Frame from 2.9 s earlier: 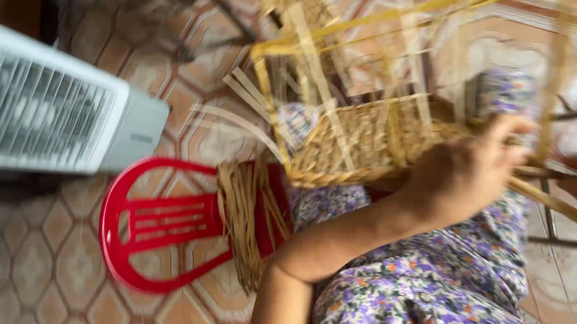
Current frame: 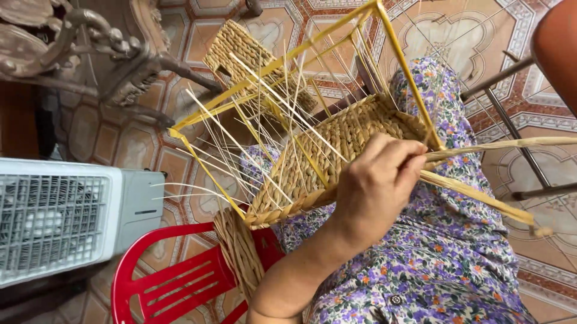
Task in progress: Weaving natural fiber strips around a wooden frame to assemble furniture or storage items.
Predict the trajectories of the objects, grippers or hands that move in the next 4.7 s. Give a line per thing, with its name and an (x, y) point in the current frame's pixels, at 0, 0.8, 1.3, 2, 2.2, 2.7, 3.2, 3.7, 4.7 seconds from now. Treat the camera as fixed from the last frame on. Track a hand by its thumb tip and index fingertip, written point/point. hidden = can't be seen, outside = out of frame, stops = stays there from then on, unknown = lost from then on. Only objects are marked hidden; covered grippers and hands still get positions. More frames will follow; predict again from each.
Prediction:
partly woven basket with yellow frame: (316, 140) (306, 146) (305, 143) (307, 146) (308, 147) (307, 143) (306, 146) (307, 147) (301, 147)
twisted tan fiber strip: (478, 196) (464, 213) (430, 196) (353, 57) (338, 49) (442, 61) (507, 140) (422, 52) (458, 63)
flat pale fiber strip: (509, 144) (541, 132) (500, 145) (560, 146) (460, 170) (475, 166) (506, 164) (447, 165) (516, 106)
left hand: (424, 160)/(420, 150) (402, 196)/(399, 192) (398, 161)/(389, 155) (415, 171)/(404, 163) (414, 160)/(407, 152) (394, 158)/(389, 143) (453, 163)/(440, 141) (417, 139)/(421, 137) (436, 154)/(430, 144)

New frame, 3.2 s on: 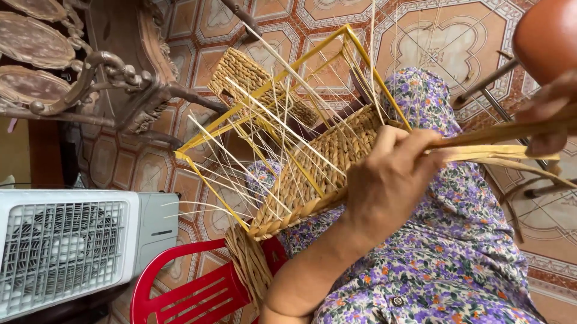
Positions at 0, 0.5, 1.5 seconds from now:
twisted tan fiber strip: (505, 132) (407, 55) (444, 62)
flat pale fiber strip: (496, 153) (444, 159) (503, 97)
left hand: (445, 155)/(432, 136) (411, 136)/(415, 134) (431, 149)/(426, 141)
right hand: (546, 102)/(541, 98) (444, 171)/(454, 153) (443, 186)/(447, 162)

